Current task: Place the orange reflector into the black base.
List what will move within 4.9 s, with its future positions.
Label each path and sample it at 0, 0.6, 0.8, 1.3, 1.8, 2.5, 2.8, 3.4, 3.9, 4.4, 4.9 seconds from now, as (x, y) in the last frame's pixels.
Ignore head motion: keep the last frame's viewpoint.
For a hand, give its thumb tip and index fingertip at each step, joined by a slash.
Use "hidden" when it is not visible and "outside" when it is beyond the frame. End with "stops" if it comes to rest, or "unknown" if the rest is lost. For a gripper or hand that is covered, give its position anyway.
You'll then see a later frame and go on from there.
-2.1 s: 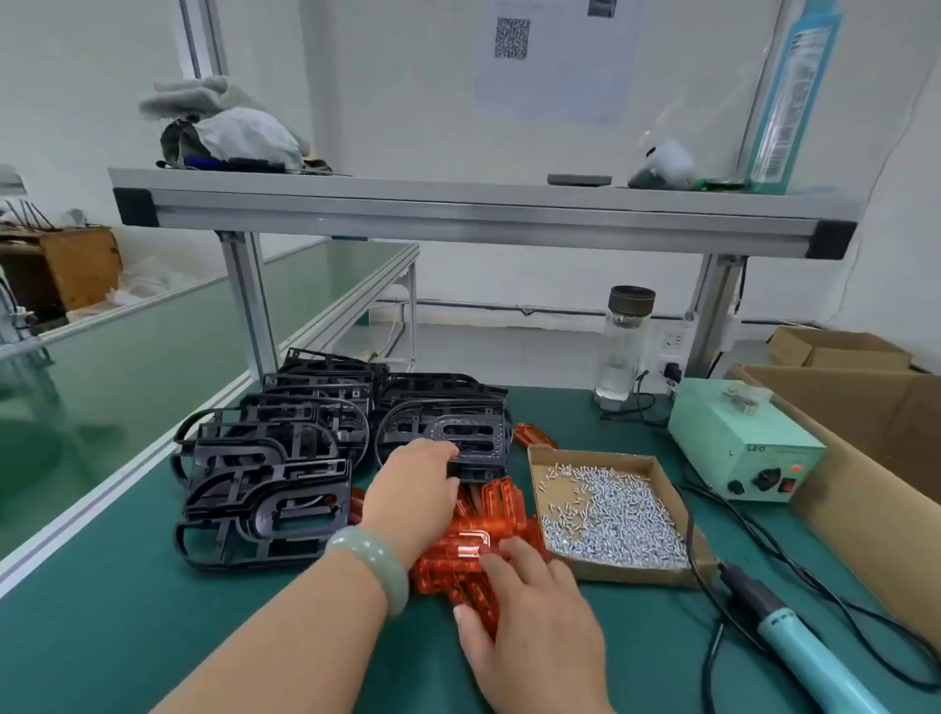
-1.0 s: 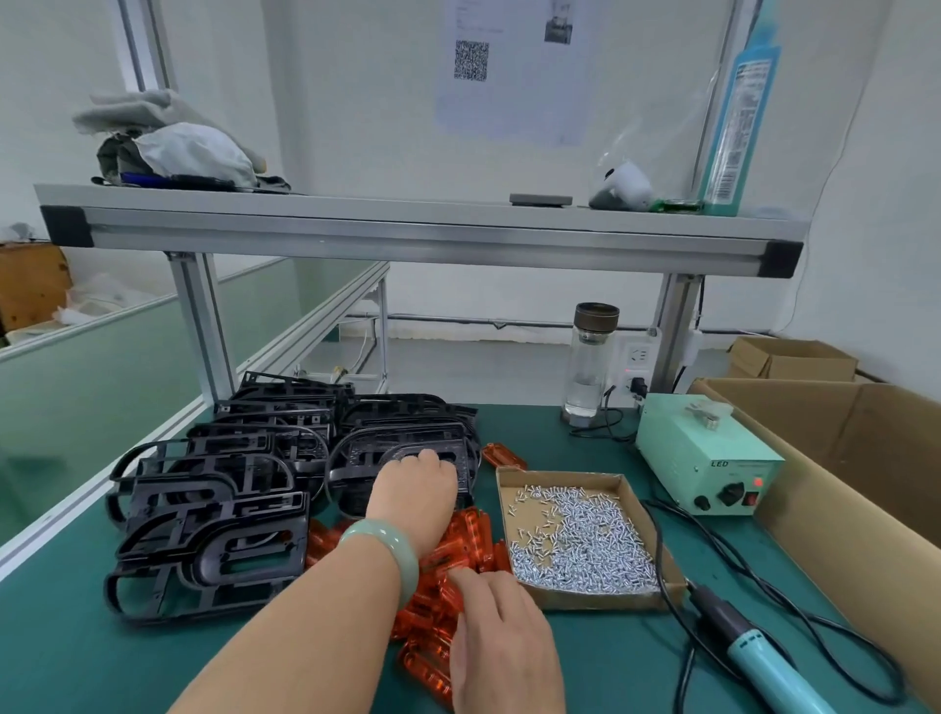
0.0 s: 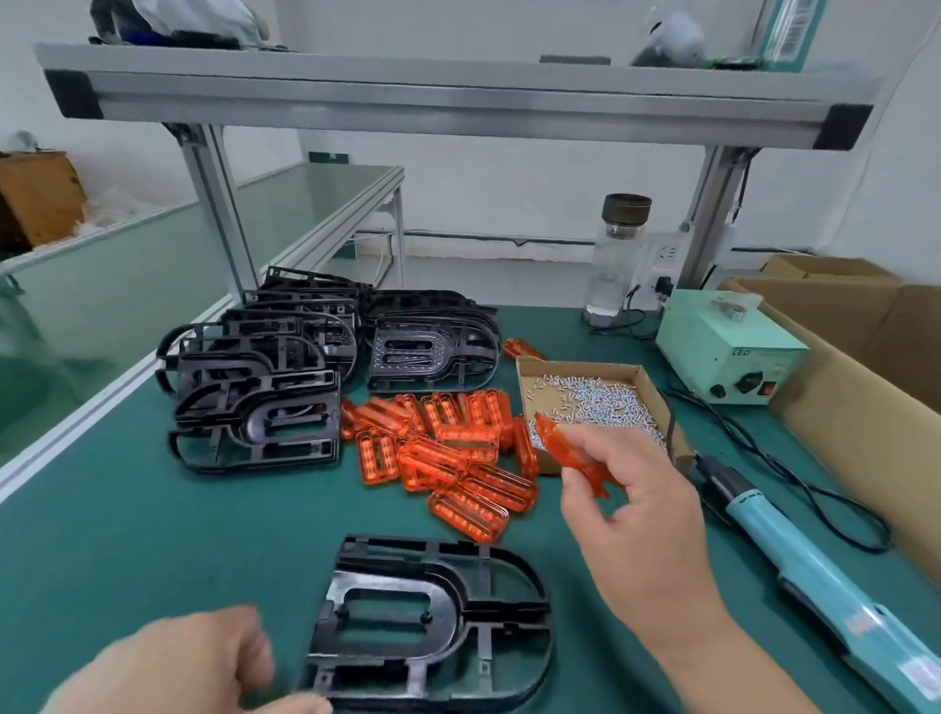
black plastic base: (429, 621) (498, 563) (491, 572) (491, 572) (491, 572) (501, 565) (501, 567) (509, 567) stops
orange reflector: (570, 453) (537, 497) (482, 505) (476, 510) (521, 511) (467, 551) (467, 555) (468, 554) (469, 556) (468, 554) (468, 567)
teal electric screwdriver: (816, 581) (816, 581) (816, 581) (816, 581) (816, 581) (816, 581) (816, 581) (816, 581) (827, 593) (809, 494) (700, 375)
left hand: outside/(285, 679) (512, 613)/(510, 541) (463, 473)/(485, 466) (450, 499)/(460, 464) (523, 485)/(508, 444) (481, 510)/(486, 507) (473, 512)/(481, 517) (455, 531)/(480, 536) (463, 527)/(495, 516) (462, 534)/(493, 522) (475, 544)/(500, 539)
right hand: (564, 472)/(551, 429) (542, 510)/(520, 476) (517, 513)/(491, 488) (504, 652)/(536, 472) (501, 496)/(509, 476) (558, 528)/(559, 514) (553, 537)/(553, 527) (798, 525)/(844, 496) (775, 549)/(857, 593) (764, 464)/(724, 492) (674, 359)/(659, 336)

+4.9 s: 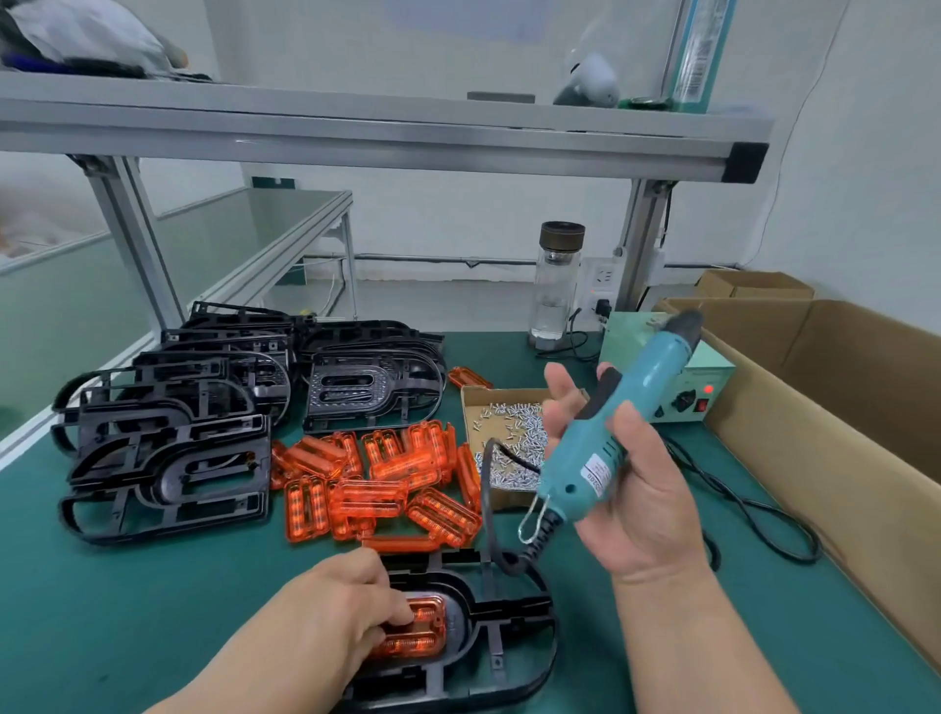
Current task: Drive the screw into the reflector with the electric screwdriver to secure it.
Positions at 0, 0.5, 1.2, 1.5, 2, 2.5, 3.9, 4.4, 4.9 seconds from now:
teal electric screwdriver: (617, 420) (647, 436) (529, 459) (558, 386) (712, 378) (695, 394) (657, 512) (650, 518) (643, 513)
left hand: (416, 600)/(444, 590) (430, 603)/(452, 581) (487, 419)/(486, 432) (501, 406)/(497, 366) (463, 455)/(478, 410) (505, 444)/(506, 443) (436, 571)/(457, 567) (446, 575)/(460, 610) (425, 569)/(432, 556)
right hand: (602, 395)/(590, 368) (654, 417)/(598, 401) (597, 446)/(579, 409) (541, 470)/(495, 460) (624, 397)/(639, 361) (615, 414)/(617, 384) (642, 435)/(640, 425) (666, 457)/(641, 426) (656, 435)/(620, 427)

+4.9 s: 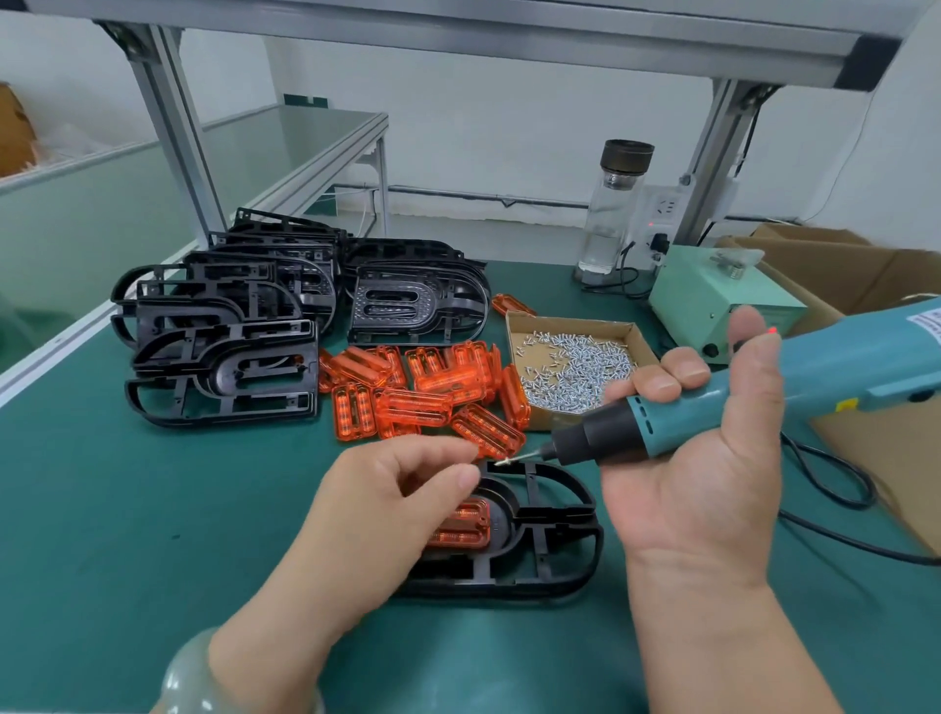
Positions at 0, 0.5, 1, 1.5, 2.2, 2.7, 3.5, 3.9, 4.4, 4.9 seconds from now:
black plastic base: (497, 530) (497, 530) (497, 530) (497, 530) (497, 530) (497, 530) (505, 474) stops
orange reflector: (456, 524) (480, 533) (482, 533) (482, 533) (483, 534) (483, 536) (477, 464) (473, 456) stops
teal electric screwdriver: (772, 390) (745, 359) (692, 352) (611, 322) (597, 326) (582, 322) (737, 344) (735, 345) (730, 348) (729, 351)
small silver screw: (500, 462) (522, 497) (513, 525) (509, 531) (528, 546) (516, 544) (502, 465) (504, 456) stops
left hand: (479, 466)/(486, 455) (486, 504)/(474, 530) (487, 506)/(500, 501) (488, 508)/(502, 494) (489, 509)/(503, 499) (488, 507)/(501, 502) (481, 457)/(491, 449) (442, 379)/(444, 373) (534, 377)/(535, 380) (502, 306)/(517, 306)
right hand: (754, 339)/(705, 335) (675, 341)/(673, 320) (603, 360)/(611, 335) (528, 374)/(515, 347) (498, 387)/(502, 354) (487, 388)/(489, 345) (688, 318)/(681, 300) (685, 317)/(680, 298) (686, 323)/(679, 302) (693, 319)/(684, 303)

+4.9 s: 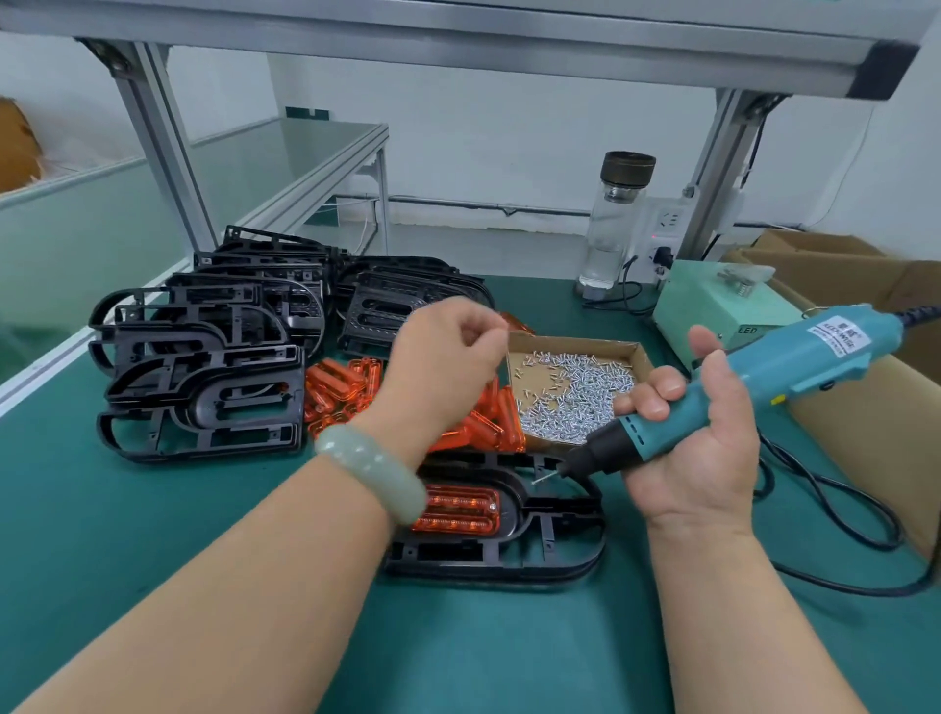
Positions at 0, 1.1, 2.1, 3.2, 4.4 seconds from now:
teal electric screwdriver: (743, 386) (673, 405) (676, 405) (633, 346) (496, 320)
small silver screw: hidden (473, 459) (471, 454) (465, 505) (447, 516)
left hand: (496, 332)/(512, 334) (455, 465)/(472, 467) (455, 451)/(465, 468) (454, 533)/(449, 481) (458, 531)/(461, 508)
right hand: (703, 350)/(692, 332) (652, 353)/(643, 348) (650, 356)/(642, 339) (562, 335)/(563, 315) (412, 372)/(419, 310)

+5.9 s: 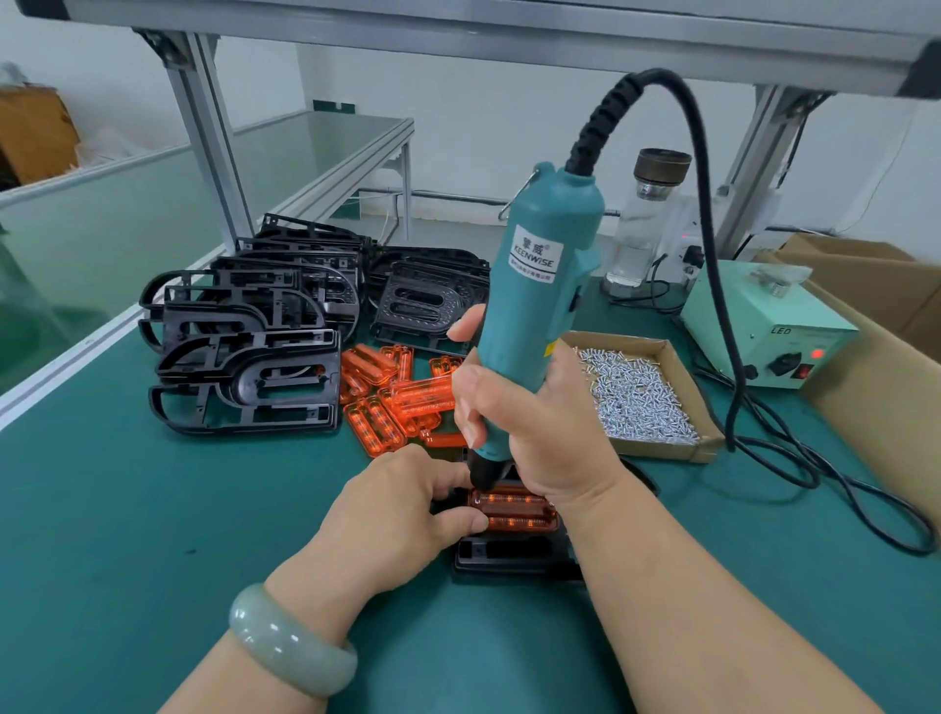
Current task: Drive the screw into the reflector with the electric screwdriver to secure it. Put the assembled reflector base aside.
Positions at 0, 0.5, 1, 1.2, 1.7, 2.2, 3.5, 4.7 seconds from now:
black plastic base: (537, 527) (537, 527) (577, 508) (571, 528) (250, 520) (175, 465) (151, 470) (151, 470)
orange reflector: (512, 509) (512, 509) (389, 517) (341, 520) (223, 527) (151, 468) hidden (122, 464)
teal electric screwdriver: (529, 317) (734, 303) (802, 405) (798, 400) (777, 396) (757, 395) (738, 389) (746, 381)
black plastic base: (247, 383) (247, 383) (247, 383) (247, 383) (247, 383) (247, 383) (252, 366) (440, 528)
small silver screw: (478, 499) (82, 461) stops
left hand: (493, 512)/(504, 498) (483, 507)/(492, 466) (624, 556)/(604, 437) (614, 579)/(591, 460) (250, 609)/(331, 487) (151, 522)/(240, 429) (338, 403)/(371, 297) (371, 499)/(369, 496)
right hand: (452, 376)/(449, 336) (636, 303)/(645, 284) (780, 360)/(771, 355) (777, 357)/(764, 349) (750, 356)/(741, 345) (725, 356)/(716, 346) (703, 357)/(698, 349) (720, 348)/(709, 337)

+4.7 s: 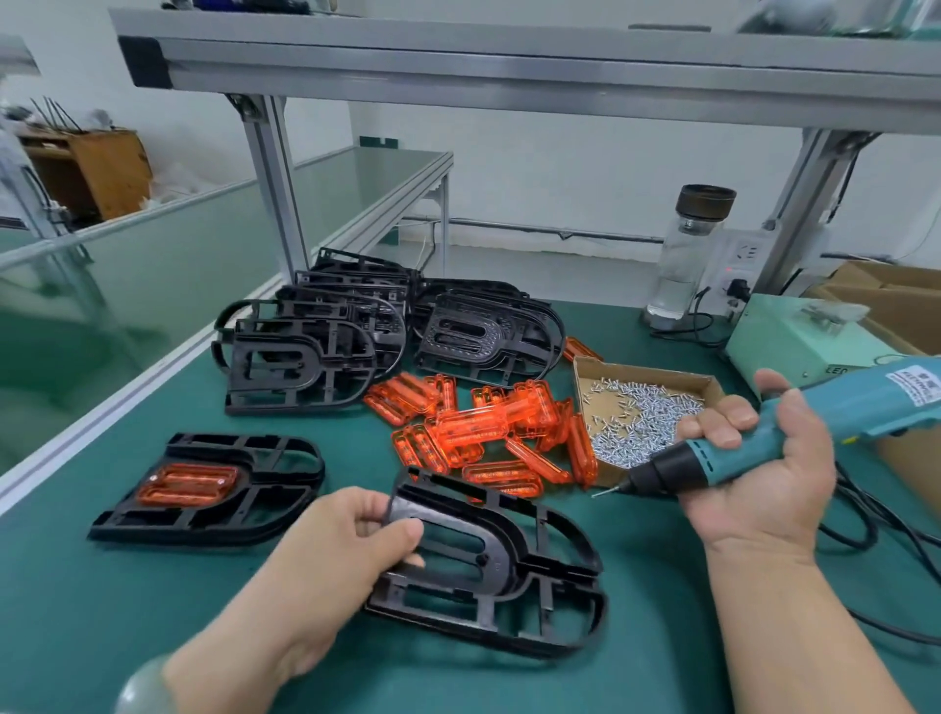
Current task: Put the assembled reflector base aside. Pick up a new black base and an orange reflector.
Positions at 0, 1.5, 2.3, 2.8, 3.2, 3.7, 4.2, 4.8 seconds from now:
teal electric screwdriver: (801, 427) (801, 423) (795, 432) (787, 444) stops
black plastic base: (488, 562) (530, 573) stops
orange reflector: (501, 478) (505, 477) (493, 450) (536, 478) (550, 491) (560, 499) (507, 485) (485, 536)
left hand: (417, 528)/(415, 524) (512, 464)/(492, 462) (488, 457)/(514, 438) (514, 488)/(555, 457) (536, 479)/(573, 481) (559, 530)/(554, 413) (510, 515)/(503, 464) (495, 531)/(499, 503)
right hand: (772, 392)/(761, 380) (765, 386)/(748, 373) (781, 396)/(756, 382) (769, 410)/(747, 393) (768, 409)/(745, 393) stops

